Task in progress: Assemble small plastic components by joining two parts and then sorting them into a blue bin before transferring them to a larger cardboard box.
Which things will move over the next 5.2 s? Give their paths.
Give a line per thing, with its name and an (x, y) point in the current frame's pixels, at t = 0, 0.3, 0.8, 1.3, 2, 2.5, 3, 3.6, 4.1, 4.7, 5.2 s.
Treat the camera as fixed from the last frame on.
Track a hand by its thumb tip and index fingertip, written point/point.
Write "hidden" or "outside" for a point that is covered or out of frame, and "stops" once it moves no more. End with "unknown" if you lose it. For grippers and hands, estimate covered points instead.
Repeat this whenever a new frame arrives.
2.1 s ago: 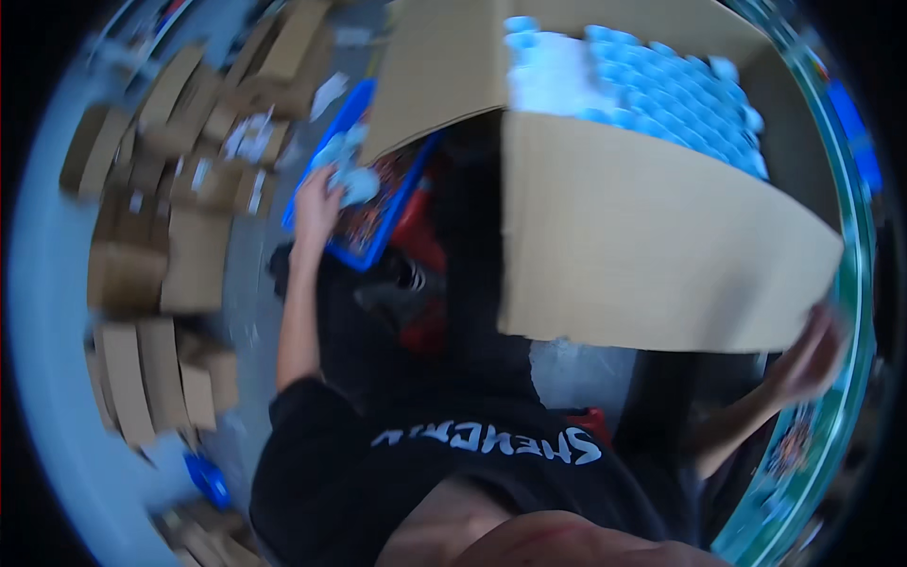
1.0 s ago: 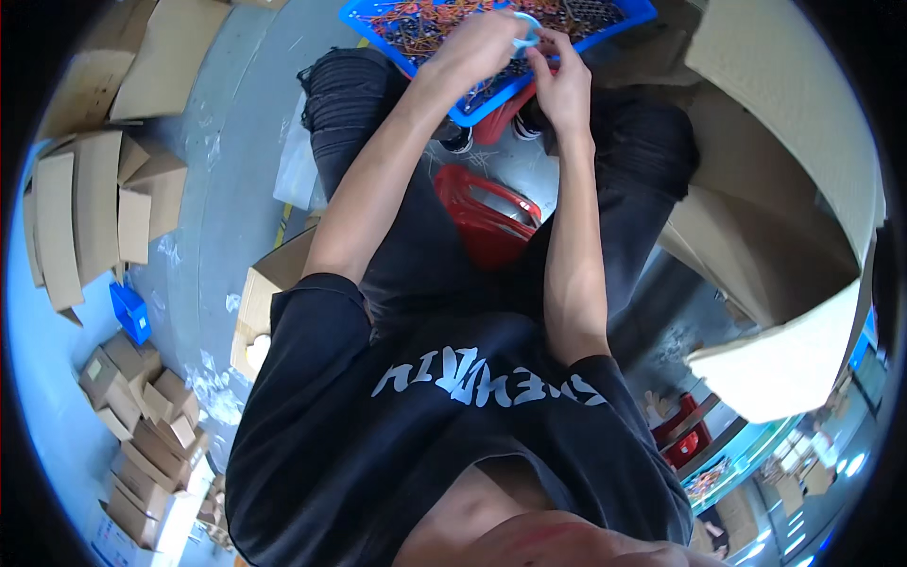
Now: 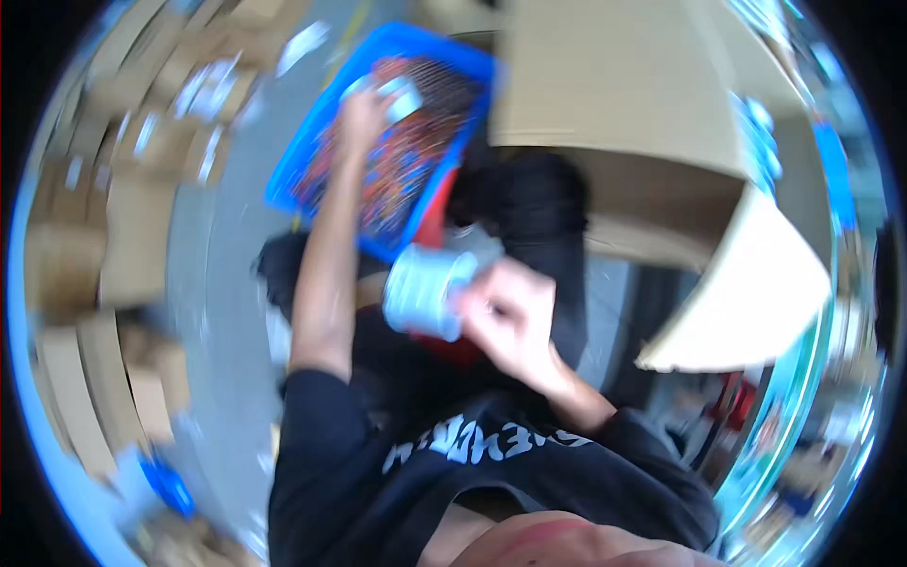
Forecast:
light blue plastic cup housing: (428, 292) (786, 385) (794, 321) hidden hidden hidden hidden hidden hidden hidden hidden
bunch of light blue cup housings: (393, 98) (352, 147) (322, 140) (432, 226) (601, 399) (783, 348) hidden hidden hidden hidden hidden
light blue plastic cup housing: hidden hidden hidden (465, 267) (583, 446) hidden hidden hidden hidden (421, 344) (420, 346)
left hand: (392, 97)/(377, 107) (335, 149)/(337, 152) (305, 153)/(303, 152) (456, 296)/(440, 278) (516, 434)/(510, 417) (254, 326)/(245, 307) (281, 370)/(282, 365) (389, 355)/(393, 358) (435, 353)/(439, 353) (427, 346)/(423, 355) (426, 343)/(425, 357)
right hand: (456, 298)/(465, 304) (772, 398)/(770, 400) (804, 325)/(799, 330) (568, 373)/(579, 360) (622, 418)/(618, 416) (792, 345)/(793, 346) (756, 295)/(747, 297) (569, 274)/(578, 272) (548, 272)/(562, 268) (545, 248)/(560, 242) (560, 258)/(575, 251)

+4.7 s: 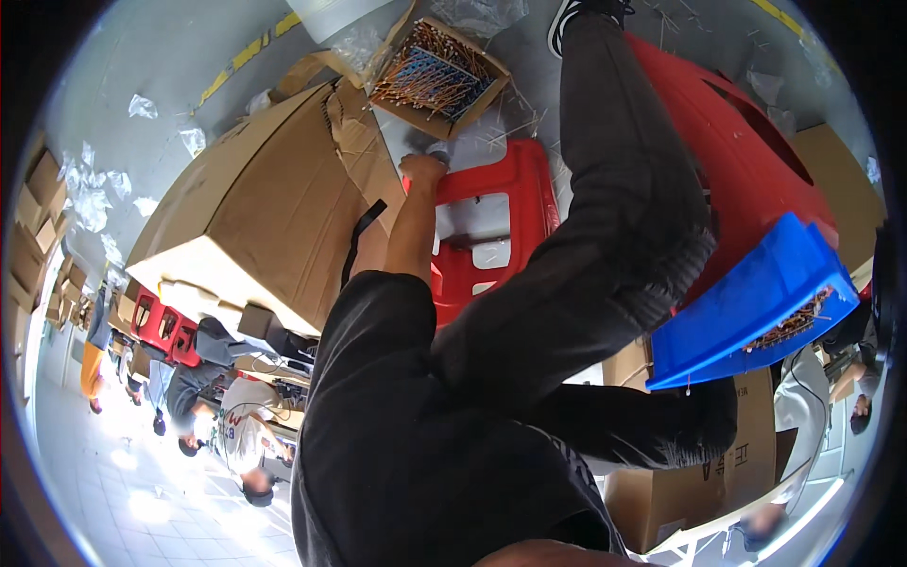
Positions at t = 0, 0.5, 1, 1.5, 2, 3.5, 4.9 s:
light blue plastic cup housing: (438, 152) (434, 150) (462, 190) (584, 398) (549, 521) (554, 526) hidden
left hand: (442, 165)/(425, 158) (445, 161)/(422, 160) (405, 138)/(380, 148) (581, 400)/(578, 398) (531, 528)/(553, 530) (552, 535)/(552, 539) (599, 274)/(600, 252)
right hand: (626, 387)/(629, 389) (616, 388)/(621, 392) (606, 392)/(613, 395) (540, 456)/(543, 449) (532, 519)/(562, 513) (552, 514)/(567, 517) (561, 447)/(557, 454)

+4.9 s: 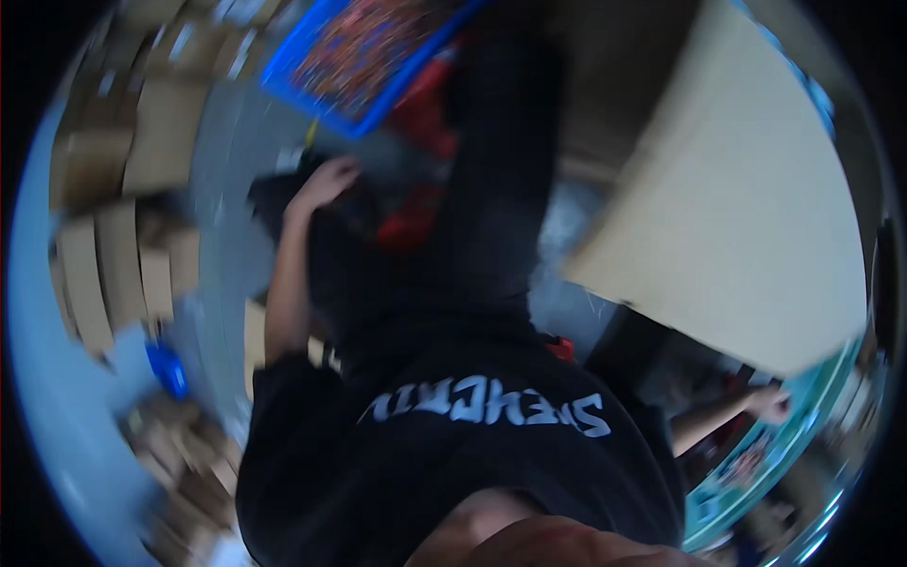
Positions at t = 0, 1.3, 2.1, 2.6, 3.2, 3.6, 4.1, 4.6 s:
left hand: (357, 171)/(361, 168) (485, 256)/(484, 245) (495, 256)/(493, 255) (383, 268)/(389, 260) (343, 57)/(341, 52) (374, 45)/(374, 41) (407, 17)/(411, 11) (359, 20)/(361, 14)
right hand: (728, 335)/(743, 354) (600, 84)/(631, 105) (563, 51)/(619, 67) (594, 143)/(627, 142) (478, 466)/(440, 403) (783, 59)/(782, 34) outside (800, 363)/(823, 345)

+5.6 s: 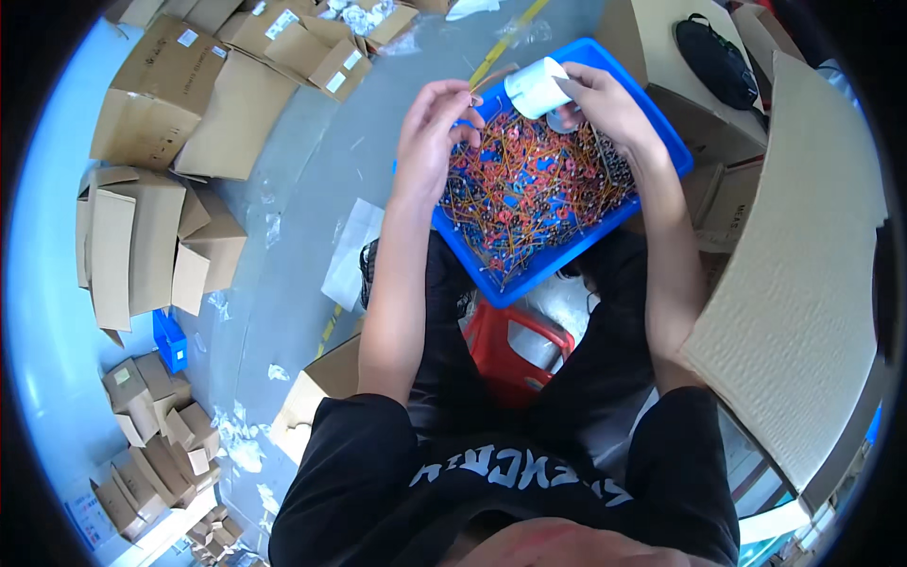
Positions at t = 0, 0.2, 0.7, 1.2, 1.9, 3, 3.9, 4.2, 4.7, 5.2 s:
light blue plastic cup housing: (537, 88) (544, 56) (598, 51) (520, 99) (525, 102) (408, 76) (429, 75) (435, 73) (445, 73) (436, 77)
small circuit board with orange wire: (476, 94) (451, 61) (498, 84) (474, 60) (549, 47) (434, 129) (439, 128) (443, 122) (443, 136) (438, 136)
left hand: (466, 96)/(469, 88) (455, 83)/(455, 67) (481, 81)/(485, 81) (485, 76)/(465, 66) (516, 77)/(483, 30) (356, 73)/(426, 47) (364, 68)/(456, 51) (369, 66)/(454, 50) (374, 61)/(465, 54) (372, 65)/(468, 57)
right hand: (555, 86)/(545, 82) (558, 48)/(523, 50) (639, 26)/(574, 22) (503, 66)/(502, 71) (513, 58)/(501, 61) (428, 166)/(463, 192) (427, 159)/(461, 179) (434, 158)/(461, 176) (426, 163)/(462, 202) (426, 173)/(465, 208)

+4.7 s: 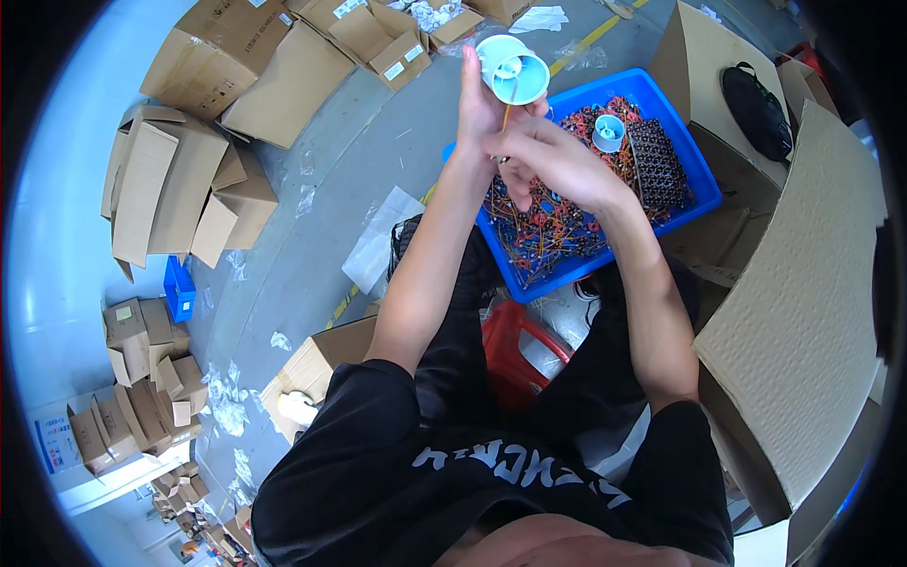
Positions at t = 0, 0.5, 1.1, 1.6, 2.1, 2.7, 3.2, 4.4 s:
light blue plastic cup housing: (513, 71) (504, 73) (501, 76) (521, 81) (512, 81) (510, 86) (504, 87) (509, 97)
small circuit board with orange wire: (506, 122) (502, 120) (504, 120) (506, 125) (507, 119) (538, 103) (521, 95) (516, 98)
left hand: (452, 47)/(533, 58) (448, 51)/(535, 61) (453, 56)/(533, 66) (468, 53)/(538, 66) (469, 52)/(524, 42) (478, 60)/(526, 50) (482, 64)/(516, 45) (493, 78)/(524, 71)
right hand: (487, 142)/(512, 185) (487, 149)/(514, 190) (491, 142)/(510, 177) (491, 122)/(511, 165) (509, 95)/(503, 143) (516, 101)/(534, 106) (513, 103)/(527, 92) (519, 108)/(523, 100)

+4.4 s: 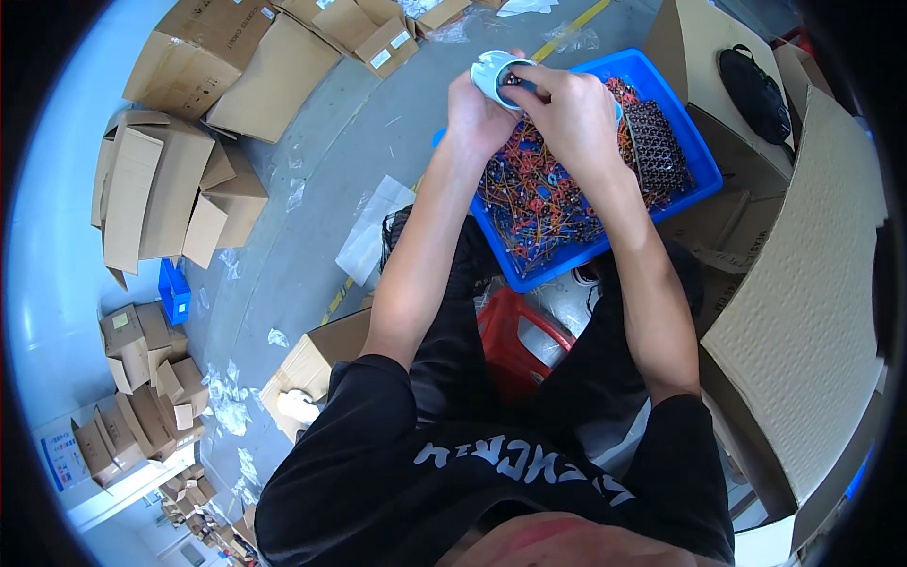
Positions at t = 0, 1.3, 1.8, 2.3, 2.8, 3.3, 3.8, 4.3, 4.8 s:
light blue plastic cup housing: (500, 79) (489, 73) (495, 70) (494, 70) (496, 81) (488, 72) (521, 73) (531, 80) (626, 97)
small circuit board with orange wire: (509, 79) (495, 76) (517, 70) (498, 71) (502, 80) (490, 73) (520, 77) (526, 81) (626, 98)
left hand: (483, 60)/(516, 52) (460, 46)/(508, 42) (456, 44)/(513, 36) (468, 54)/(507, 41) (477, 60)/(516, 54) (461, 47)/(511, 40) (472, 38)/(514, 48) (489, 42)/(501, 55) (580, 111)/(575, 91)
right hand: (512, 90)/(516, 82) (503, 95)/(513, 68) (505, 85)/(520, 75) (510, 87)/(517, 71) (512, 94)/(515, 80) (503, 90)/(522, 51) (509, 87)/(525, 56) (522, 86)/(538, 60) (622, 90)/(642, 92)

